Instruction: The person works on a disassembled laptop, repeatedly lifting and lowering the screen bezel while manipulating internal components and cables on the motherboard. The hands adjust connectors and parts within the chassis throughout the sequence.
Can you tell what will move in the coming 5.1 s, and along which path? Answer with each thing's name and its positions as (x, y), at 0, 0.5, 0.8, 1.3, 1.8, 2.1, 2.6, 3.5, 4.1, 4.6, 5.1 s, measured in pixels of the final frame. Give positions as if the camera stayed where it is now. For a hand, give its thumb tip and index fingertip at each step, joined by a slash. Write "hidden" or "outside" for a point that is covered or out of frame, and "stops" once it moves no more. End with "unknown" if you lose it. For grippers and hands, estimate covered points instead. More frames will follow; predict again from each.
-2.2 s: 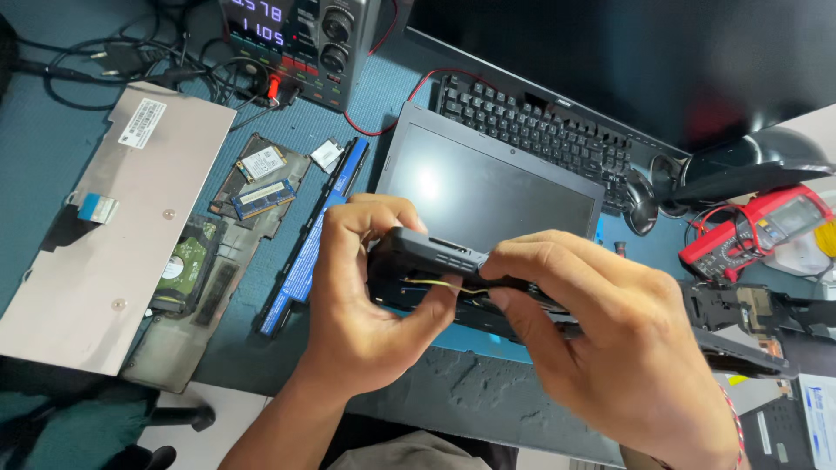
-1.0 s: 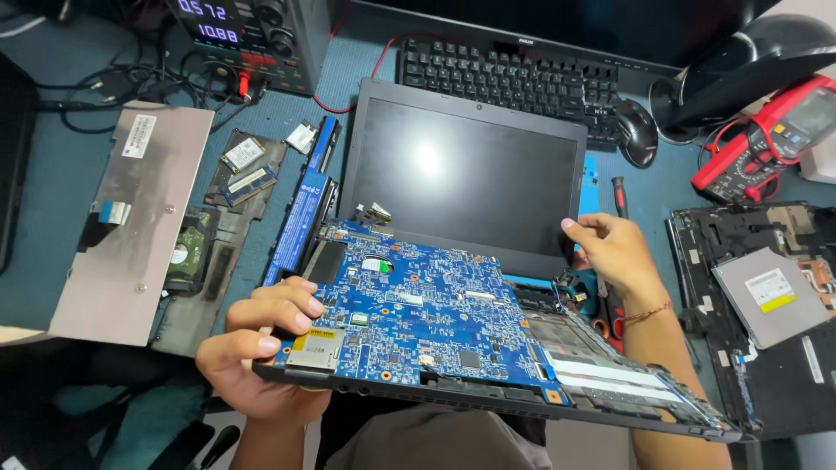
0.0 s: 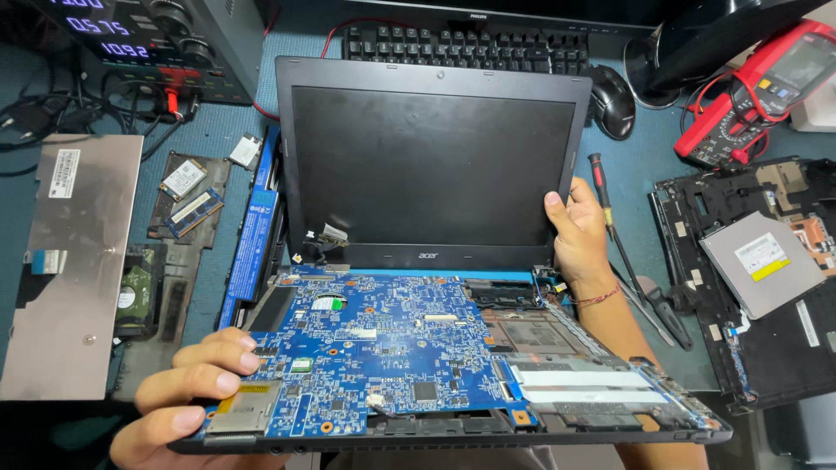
disassembled black Acer laptop: (428, 272) (429, 275) (421, 276) (421, 274) (426, 272) (441, 265) (440, 267) (417, 302) (417, 302) (408, 294) (413, 290)
left hand: (303, 439)/(194, 411) (278, 408)/(190, 395) (296, 422)/(196, 399) (255, 409)/(188, 394) (287, 419)/(205, 365) (226, 378)/(213, 349) (249, 430)/(211, 379) (276, 457)/(237, 441) (251, 420)/(258, 365) unknown
right hand: (549, 194)/(545, 179) (541, 198)/(543, 167) (538, 202)/(538, 180) (542, 205)/(547, 193) (555, 210)/(567, 195) (567, 215)/(577, 200) (573, 224)/(589, 207) (573, 257)/(585, 255) (578, 276)/(575, 277) (574, 273)/(564, 268) (570, 257)/(559, 254)

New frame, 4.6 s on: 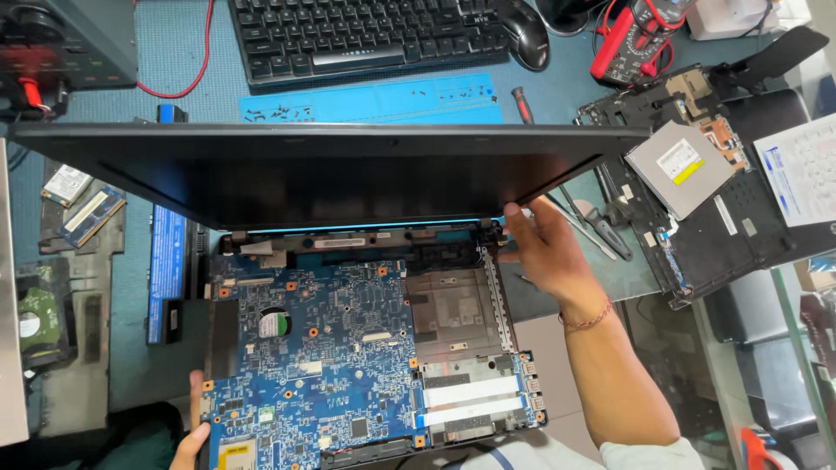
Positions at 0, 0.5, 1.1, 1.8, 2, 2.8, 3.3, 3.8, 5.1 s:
disassembled black Acer laptop: (355, 258) (357, 251) (346, 209) (359, 202) (349, 203) (295, 228) (323, 213) (305, 218) (317, 215)
right hand: (512, 203)/(504, 203) (505, 187)/(497, 188) (493, 140)/(495, 150) (494, 141)/(494, 149) (490, 140)/(488, 145) (439, 243)/(435, 230) (383, 243)/(395, 234) (329, 254)/(339, 226) (248, 250)/(284, 220)

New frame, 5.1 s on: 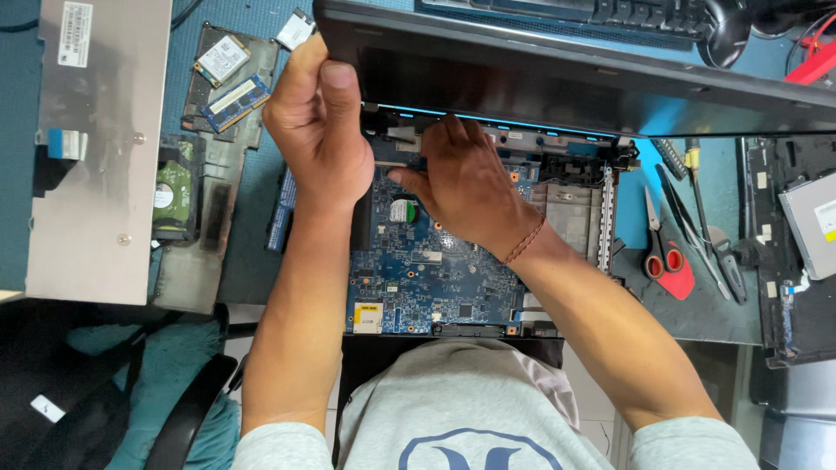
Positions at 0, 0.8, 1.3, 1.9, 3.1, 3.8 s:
left hand: (334, 75)/(348, 36) (335, 77)/(348, 44) (336, 85)/(352, 56) (336, 75)/(349, 44) stops
right hand: (389, 178)/(427, 156) (391, 179)/(428, 155) (393, 178)/(429, 151) (400, 167)/(437, 166) (396, 162)/(439, 157) (404, 159)/(439, 156)

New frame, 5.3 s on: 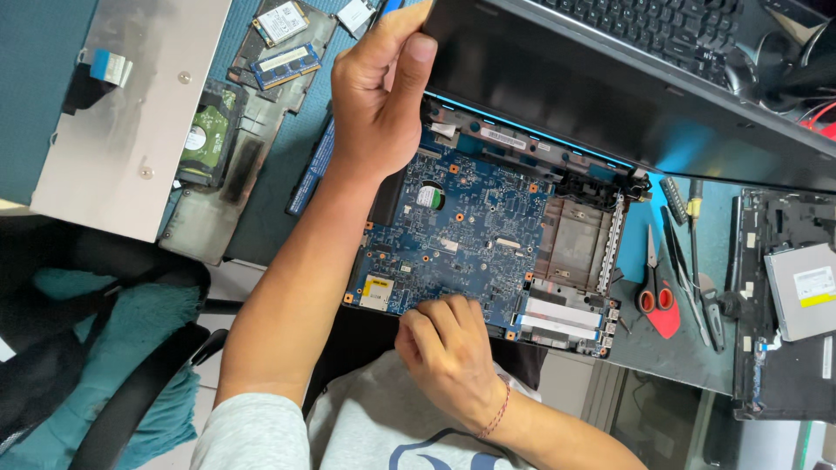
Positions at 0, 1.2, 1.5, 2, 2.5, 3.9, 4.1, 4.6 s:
disassembled black Acer laptop: (515, 164) (516, 161) (516, 161) (520, 158) (527, 156) stops
left hand: (425, 50)/(437, 0) (422, 55)/(433, 9) (422, 55)/(434, 14) (422, 54)/(437, 15) (423, 45)/(442, 17) (426, 30)/(442, 12) (432, 33)/(445, 9) (431, 35)/(444, 11)
right hand: (413, 313)/(412, 325) (506, 278)/(534, 263) (504, 274)/(539, 261) (506, 274)/(541, 259) (507, 271)/(539, 255) (550, 213)/(558, 207) stops

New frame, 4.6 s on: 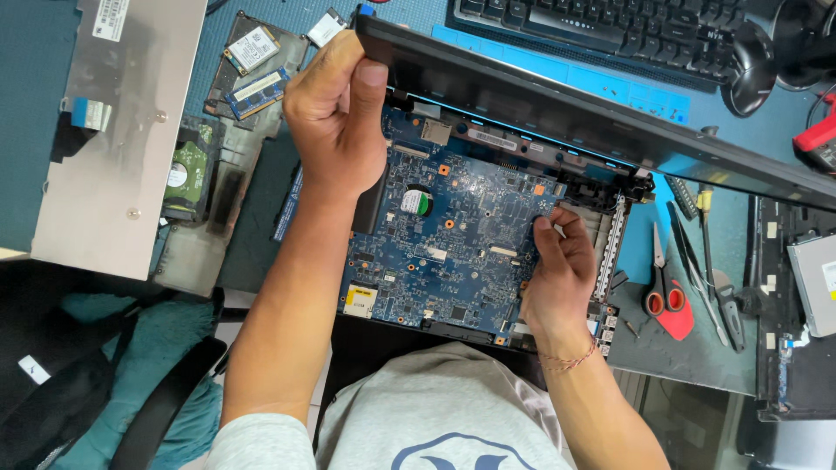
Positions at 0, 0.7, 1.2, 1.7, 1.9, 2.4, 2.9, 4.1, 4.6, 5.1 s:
left hand: (374, 72)/(390, 42) (370, 73)/(386, 29) (367, 71)/(382, 26) (376, 75)/(385, 77) (369, 83)/(381, 57) (373, 90)/(394, 61) (377, 92)/(400, 71) (380, 100)/(403, 77) (375, 88)/(397, 63) (377, 83)/(390, 86)
right hand: (544, 223)/(549, 217) (530, 221)/(538, 221) (525, 228)/(538, 220) (529, 241)/(540, 214) (530, 243)/(542, 215) (527, 252)/(540, 215) (543, 293)/(537, 276) (531, 316)/(539, 306) (528, 319)/(540, 311) (541, 325)/(550, 305)

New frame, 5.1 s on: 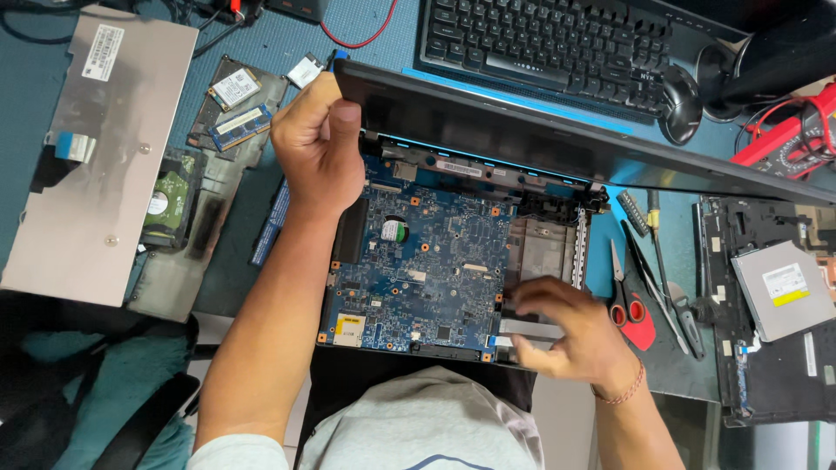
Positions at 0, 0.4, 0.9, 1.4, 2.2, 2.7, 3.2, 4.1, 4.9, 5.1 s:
disassembled black Acer laptop: (472, 193) (462, 201) (453, 195) (450, 191) (444, 200) (454, 200) (474, 189) (486, 188) (495, 186) (495, 185)
left hand: (348, 110)/(361, 113) (347, 105)/(357, 114) (343, 112)/(369, 100) (341, 112)/(368, 100) (337, 117)/(363, 104) (330, 120)/(338, 92) (342, 106)/(355, 107) (381, 158)/(364, 160) (390, 164)/(372, 163) (389, 169)/(372, 164)
right hand: (510, 332)/(518, 313) (427, 269)/(451, 199) (382, 280)/(398, 167) (380, 226)/(392, 148) (380, 229)/(373, 148) (379, 212)/(398, 151) (625, 207)/(747, 157) (658, 122)/(713, 110) (678, 95)/(732, 27) (680, 83)/(741, 5)

